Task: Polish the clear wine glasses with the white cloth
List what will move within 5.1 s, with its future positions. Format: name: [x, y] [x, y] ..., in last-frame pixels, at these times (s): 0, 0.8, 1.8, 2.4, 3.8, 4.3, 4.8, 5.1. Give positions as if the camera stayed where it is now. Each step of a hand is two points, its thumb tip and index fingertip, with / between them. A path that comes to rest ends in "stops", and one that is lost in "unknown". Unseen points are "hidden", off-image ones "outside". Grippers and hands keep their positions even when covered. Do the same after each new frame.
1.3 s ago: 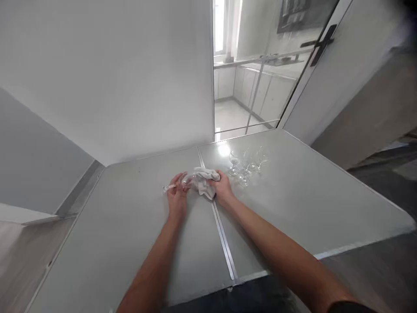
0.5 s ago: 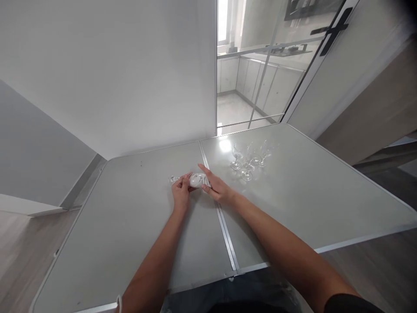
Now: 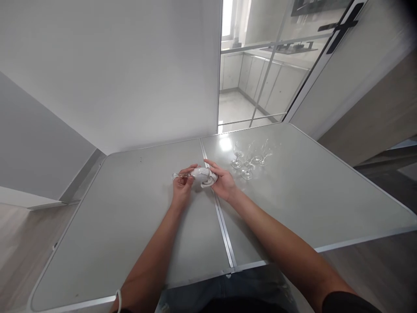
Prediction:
white cloth: [205, 177] [198, 178] [196, 176] [198, 176] [199, 175] [199, 176] [212, 165] [212, 169]
clear wine glass: [194, 176] [189, 176] [191, 175] [192, 175] [193, 175] [193, 176] [205, 167] [206, 172]
left hand: [192, 178]/[193, 170] [184, 170]/[190, 173] [185, 170]/[189, 171] [186, 173]/[189, 172] [186, 171]/[189, 171] [187, 171]/[190, 171] [199, 176]/[194, 185] [205, 179]/[200, 172]
right hand: [210, 168]/[205, 159] [202, 177]/[196, 165] [201, 183]/[191, 174] [202, 179]/[195, 169] [200, 180]/[193, 174] [201, 182]/[194, 172] [216, 165]/[214, 161] [214, 165]/[213, 162]

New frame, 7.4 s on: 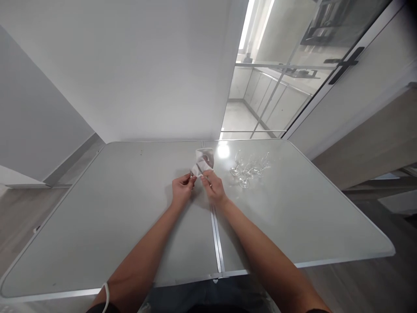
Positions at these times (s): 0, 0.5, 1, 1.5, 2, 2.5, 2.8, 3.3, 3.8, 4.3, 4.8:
white cloth: [202, 163] [207, 174] [203, 179] [201, 182] [198, 192] [193, 190] [197, 188] [196, 194] [193, 189] [202, 178] [203, 176]
clear wine glass: [203, 166] [209, 181] [198, 170] [197, 170] [190, 173] [188, 174] [189, 173] [188, 174] [188, 172] [186, 172] [183, 172]
left hand: [196, 177]/[196, 184] [204, 188]/[205, 183] [199, 179]/[197, 190] [195, 178]/[195, 184] [191, 177]/[194, 167] [188, 176]/[190, 167] [190, 176]/[189, 167] [186, 175]/[190, 167] [188, 176]/[189, 165] [192, 176]/[182, 163] [192, 175]/[182, 166]
right hand: [205, 176]/[204, 179] [215, 168]/[216, 173] [202, 175]/[204, 177] [198, 179]/[200, 179] [199, 186]/[194, 180] [192, 187]/[190, 182] [195, 187]/[193, 182] [195, 185]/[192, 181] [194, 187]/[193, 184] [207, 184]/[203, 182] [202, 178]/[208, 177]

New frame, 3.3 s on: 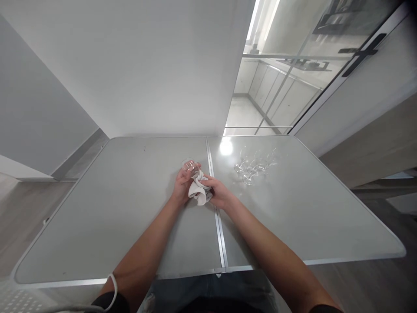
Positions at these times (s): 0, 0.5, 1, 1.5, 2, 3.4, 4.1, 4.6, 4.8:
white cloth: [200, 190] [197, 185] [205, 174] [206, 172] hidden [204, 176] stops
clear wine glass: [192, 170] [192, 167] [190, 167] [187, 168] [178, 173] hidden [180, 175] [182, 175] [179, 174]
left hand: [190, 171]/[193, 163] [192, 171]/[193, 161] [196, 172]/[185, 159] [196, 171]/[185, 162] [191, 169]/[188, 168] unknown
right hand: [199, 181]/[196, 177] [197, 183]/[197, 180] [211, 180]/[206, 178] [206, 174]/[212, 173] unknown

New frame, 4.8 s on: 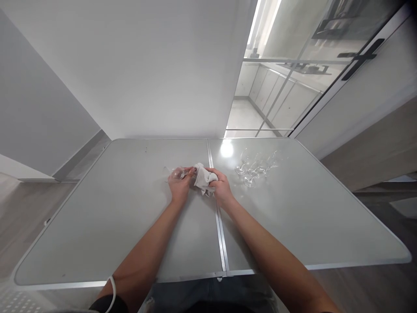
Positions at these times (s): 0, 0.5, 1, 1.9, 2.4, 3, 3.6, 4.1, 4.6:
white cloth: [205, 179] [209, 176] [205, 177] [201, 177] [205, 183] [206, 183] [214, 182] [276, 206] [269, 197]
clear wine glass: [180, 175] [185, 175] [186, 175] [183, 169] [189, 170] [186, 172] [207, 175] [289, 182] [271, 173]
left hand: [196, 170]/[193, 170] [197, 171]/[194, 172] [202, 174]/[198, 173] [198, 173]/[195, 173] [202, 174]/[200, 172] [201, 174]/[200, 169] [206, 182]/[204, 167] [205, 179]/[200, 188] [206, 180]/[201, 189]
right hand: [210, 185]/[204, 170] [212, 184]/[210, 167] [214, 172]/[206, 166] [202, 176]/[201, 165] [203, 177]/[204, 174] [201, 180]/[199, 174] [208, 175]/[209, 177] [274, 189]/[272, 190] [266, 180]/[266, 181]

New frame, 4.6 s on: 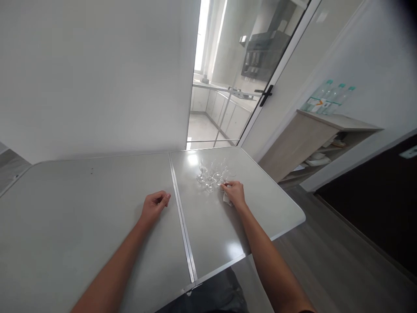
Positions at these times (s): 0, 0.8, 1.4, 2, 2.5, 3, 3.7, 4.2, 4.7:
white cloth: [227, 198] [186, 218] [187, 219] [188, 218] [187, 219] [183, 212] [226, 199] [221, 198] [171, 208]
clear wine glass: [225, 177] [221, 182] [221, 182] [221, 182] [221, 182] [221, 182] [228, 176] [223, 177] [169, 180]
clear wine glass: [210, 182] [210, 182] [210, 182] [210, 182] [210, 182] [210, 182] [208, 175] [207, 180] [98, 188]
left hand: [169, 195]/[164, 206] [172, 228]/[165, 236] [175, 227]/[179, 238] [176, 227]/[180, 238] [176, 227]/[180, 238] [178, 207]/[179, 215] [211, 191]/[206, 185] [212, 189]/[213, 189] [108, 194]/[113, 199]
right hand: [223, 184]/[223, 186] [166, 209]/[173, 219] [170, 211]/[175, 218] [170, 210]/[176, 218] [170, 210]/[175, 218] [178, 193]/[179, 199] [222, 184]/[225, 183] [222, 184]/[223, 184] [166, 189]/[168, 191]

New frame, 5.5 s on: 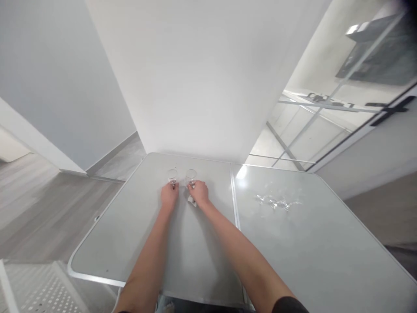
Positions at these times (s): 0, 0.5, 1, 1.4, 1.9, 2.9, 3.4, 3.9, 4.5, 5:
white cloth: [192, 199] [271, 239] [288, 218] [296, 222] [222, 235] [228, 227] [280, 219] [247, 214] [208, 208] [230, 212]
clear wine glass: [262, 197] [262, 197] [267, 191] [265, 191] [179, 205] [169, 199] stops
clear wine glass: [292, 202] [292, 202] [294, 196] [305, 201] [225, 213] [189, 196] stops
clear wine glass: [276, 200] [276, 200] [276, 200] [276, 200] [276, 200] [276, 200] [280, 205] [246, 198] [207, 189] [205, 192]
left hand: [176, 185]/[177, 188] [197, 200]/[188, 198] [272, 201]/[264, 194] [266, 200]/[266, 201] [184, 209]/[187, 207] [176, 212]/[169, 211] [179, 244]/[178, 252] [179, 246]/[181, 251] [178, 246]/[180, 252] [224, 221]/[222, 224]
right hand: [188, 186]/[190, 185] [271, 217]/[269, 217] [286, 202]/[290, 199] [299, 205]/[299, 205] [222, 212]/[220, 211] [227, 209]/[229, 205] [274, 204]/[284, 201] unknown

